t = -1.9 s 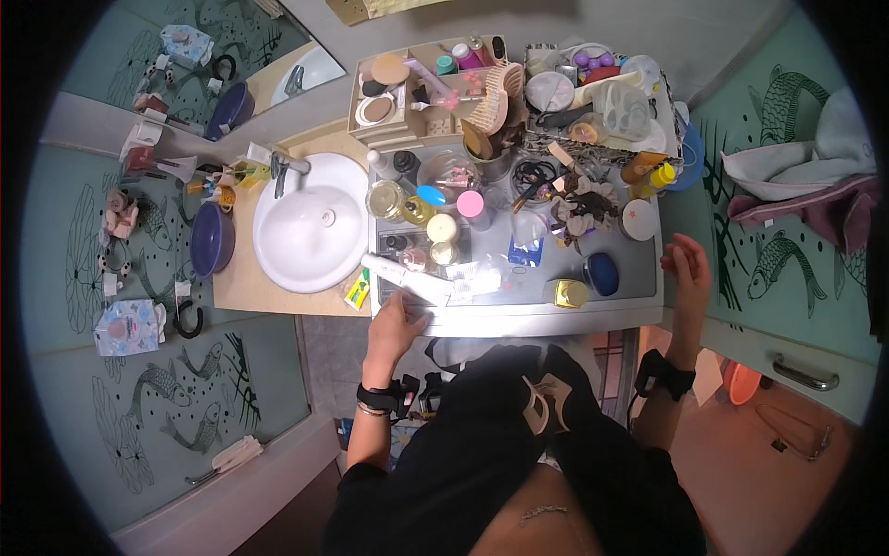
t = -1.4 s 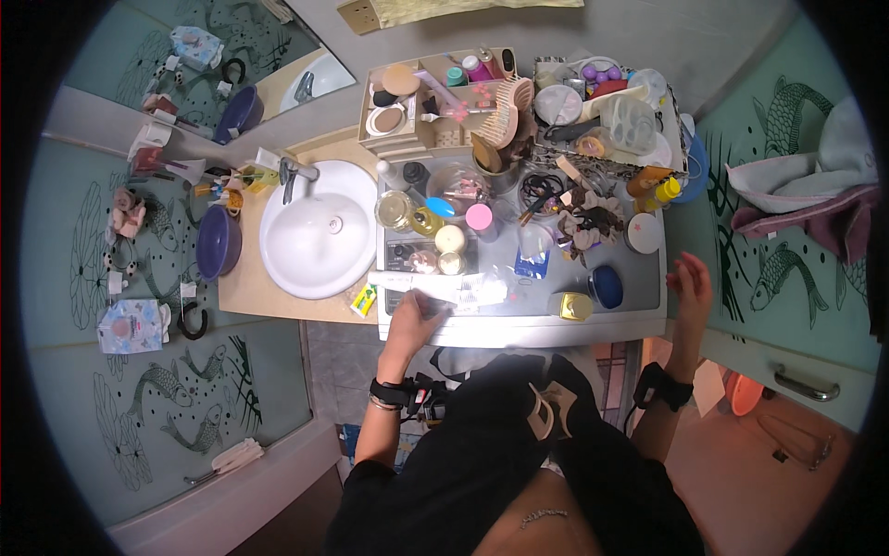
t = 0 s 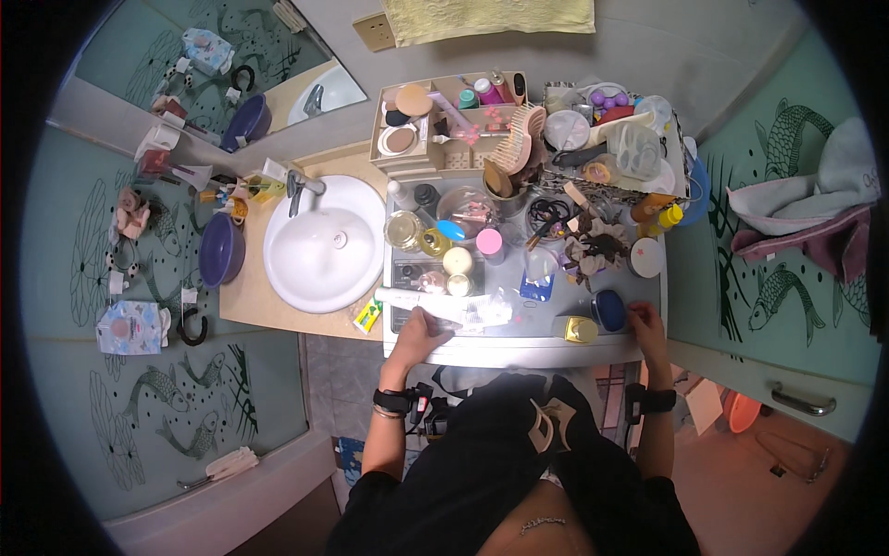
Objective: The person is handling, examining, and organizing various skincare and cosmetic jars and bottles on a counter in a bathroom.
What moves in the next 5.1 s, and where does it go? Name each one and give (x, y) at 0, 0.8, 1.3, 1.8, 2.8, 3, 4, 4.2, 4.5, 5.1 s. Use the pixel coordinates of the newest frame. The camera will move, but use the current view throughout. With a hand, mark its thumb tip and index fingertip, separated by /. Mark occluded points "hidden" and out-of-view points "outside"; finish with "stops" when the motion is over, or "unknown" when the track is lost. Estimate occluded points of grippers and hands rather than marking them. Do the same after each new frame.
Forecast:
left hand: (450, 336)/(429, 325) (450, 336)/(430, 325) (448, 336)/(427, 324) (442, 334)/(423, 322) (427, 324)/(409, 315) (424, 321)/(406, 313) (423, 306)/(410, 300) (416, 309)/(405, 303) stops
right hand: (632, 314)/(632, 306) (629, 313)/(629, 306) (625, 314)/(627, 307) (622, 313)/(624, 308) (617, 311)/(618, 305) (614, 308)/(616, 302) (611, 289)/(608, 286) stops

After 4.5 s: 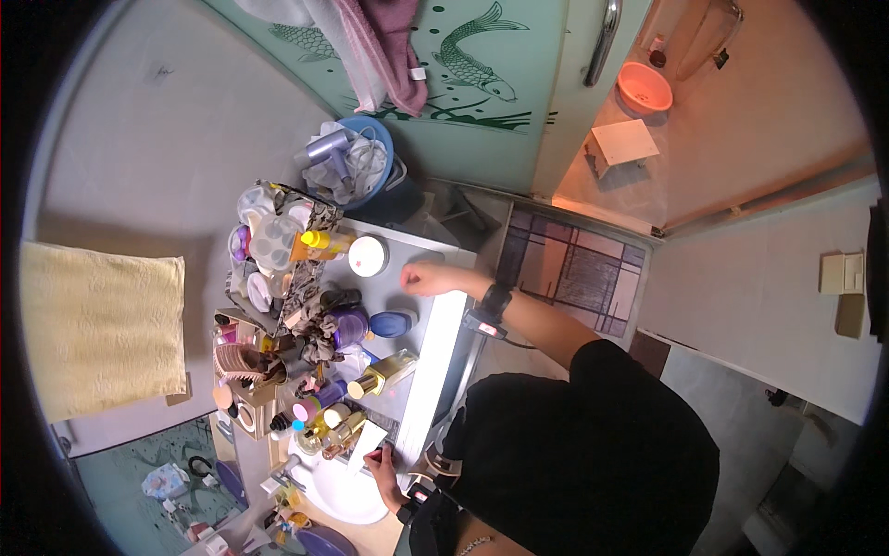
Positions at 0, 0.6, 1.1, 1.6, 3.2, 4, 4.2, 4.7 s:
clear plastic sleeve: hidden hidden (388, 415) (394, 410) (394, 411) (364, 440) (348, 452) (350, 439)
left hand: (385, 447)/(380, 452) (390, 448)/(382, 456) (398, 436)/(390, 445) (399, 434)/(392, 443) (396, 438)/(392, 446) (363, 457)/(363, 458) (350, 452)/(330, 455) (354, 439)/(328, 432)
right hand: (404, 292)/(407, 289) (403, 291)/(405, 290) (417, 279)/(416, 276) (425, 273)/(423, 272) (419, 271)/(419, 271) (321, 338)/(306, 335) (320, 334)/(307, 331) (322, 317)/(306, 314)

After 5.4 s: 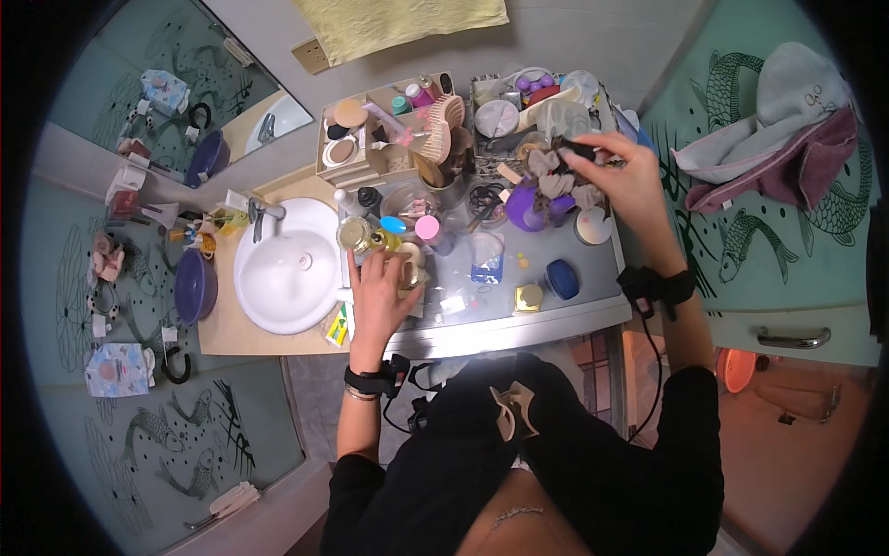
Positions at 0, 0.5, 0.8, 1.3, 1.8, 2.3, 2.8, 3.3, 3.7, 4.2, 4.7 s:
purple bottle wrapped in hair scrunchies: (547, 188) (525, 166) (537, 171) (578, 209) (551, 222) stops
dark blue oval jar: (561, 278) (561, 278) (561, 278) (561, 278) (561, 278) (561, 278) (563, 279) (580, 255) stops
clear plastic sleeve: (442, 285) (481, 248) (468, 257) (462, 263) (416, 290) (407, 295) (407, 290) (403, 293) (401, 295) (401, 294) (394, 297)
left hand: (416, 286)/(406, 260) (481, 252)/(477, 246) (461, 256)/(463, 255) (444, 278)/(448, 276) (393, 298)/(395, 292) (386, 307)/(387, 302) (388, 305)/(391, 300) (381, 310)/(384, 307) stops
right hand: (573, 161)/(578, 142) (554, 128)/(559, 103) (578, 126)/(580, 102) (605, 178)/(608, 156) (561, 212)/(558, 194) (558, 231)/(550, 203) (556, 297)/(568, 259) (567, 290)/(561, 272) (539, 295)/(529, 270) (542, 302)/(534, 269) (548, 292)/(537, 270)

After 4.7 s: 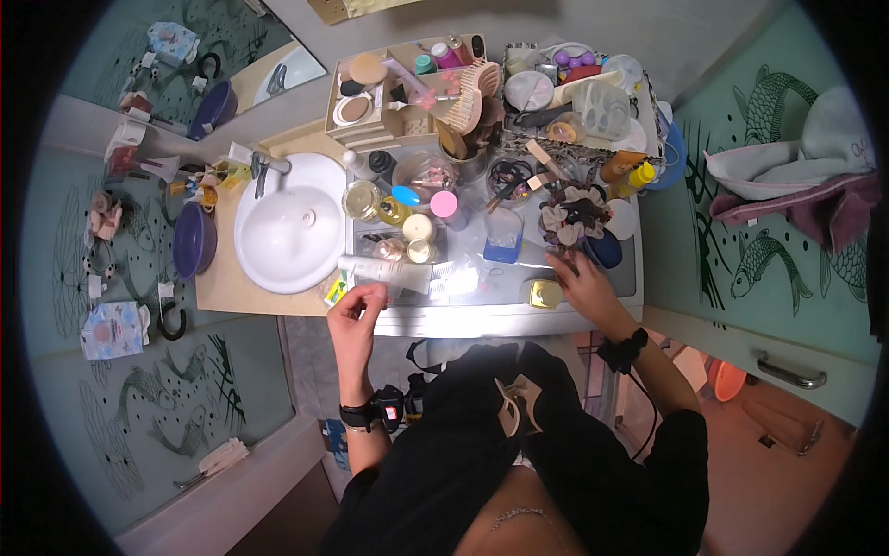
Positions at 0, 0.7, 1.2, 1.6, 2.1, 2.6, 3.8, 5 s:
clear sheet with yellow star patches: (539, 256) (630, 254) (471, 282) (458, 281) (419, 292) (321, 282) hidden (317, 296)
clear plastic sleeve: (400, 274) (419, 270) (452, 276) (445, 278) (413, 286) (324, 281) hidden (321, 292)
left hand: (380, 292)/(384, 289) (406, 291)/(409, 285) (439, 293)/(449, 294) (430, 305)/(441, 298) (399, 311)/(408, 314) (315, 308)/(327, 307) unknown
right hand: (561, 282)/(553, 258) (658, 274)/(660, 265) (529, 312)/(507, 305) (512, 316)/(490, 300) (462, 336)/(444, 319) (486, 288)/(480, 270) (487, 278)/(478, 266) (406, 309)/(390, 286)

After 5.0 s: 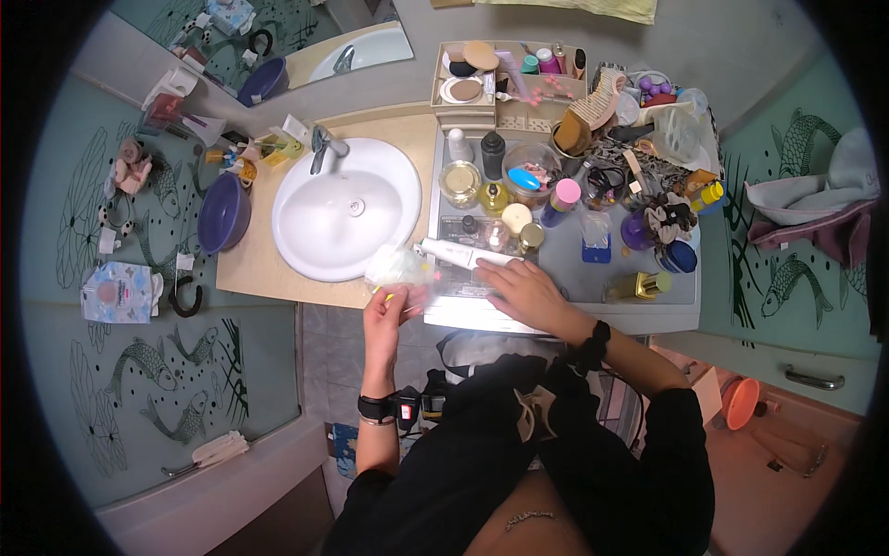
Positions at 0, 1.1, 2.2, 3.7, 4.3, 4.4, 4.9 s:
clear sheet with yellow star patches: (400, 275) (399, 264) (392, 257) (415, 252) (409, 252) (400, 243) (407, 187)
clear plastic sleeve: (400, 272) (396, 264) (389, 256) (411, 253) (407, 253) (398, 245) (404, 190)
left hand: (402, 290)/(411, 288) (394, 285)/(401, 281) (388, 278)/(395, 275) (412, 278)/(418, 274) (408, 277)/(414, 274) (401, 270)/(408, 267) (409, 217)/(417, 214)
right hand: (495, 299)/(482, 273) (535, 302)/(524, 290) (729, 287)/(719, 302) (720, 256)/(712, 268) (715, 256)/(708, 267) (718, 256)/(710, 267) (727, 272)/(718, 284)

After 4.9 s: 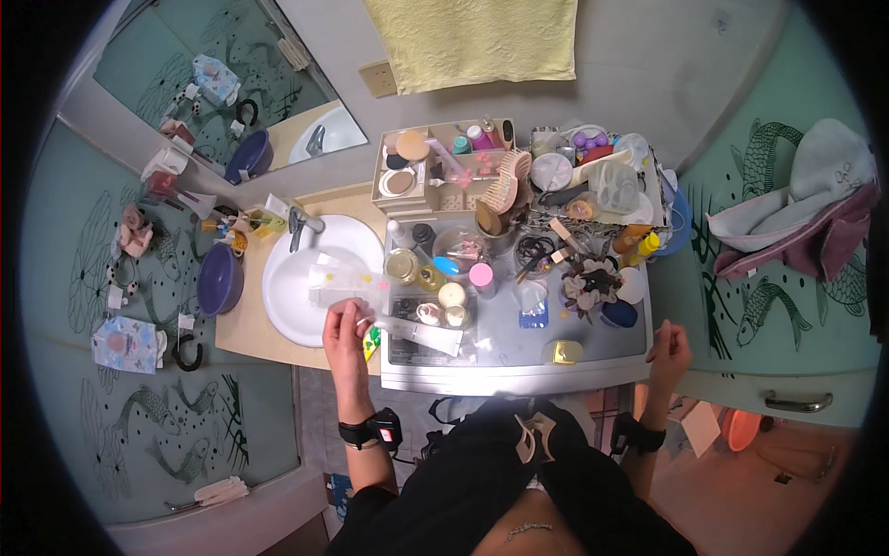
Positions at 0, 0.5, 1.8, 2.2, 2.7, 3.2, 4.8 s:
clear sheet with yellow star patches: (346, 282) (342, 342) (358, 300) (456, 330) outside outside outside
clear plastic sleeve: (343, 285) (340, 344) (355, 301) (456, 330) outside outside outside
left hand: (348, 307)/(356, 304) (338, 364)/(344, 359) (345, 316)/(351, 316) (434, 334)/(442, 331) outside outside outside
right hand: (669, 325)/(660, 337) (653, 316)/(646, 330) (506, 408)/(516, 389) (539, 492)/(552, 486) outside outside outside

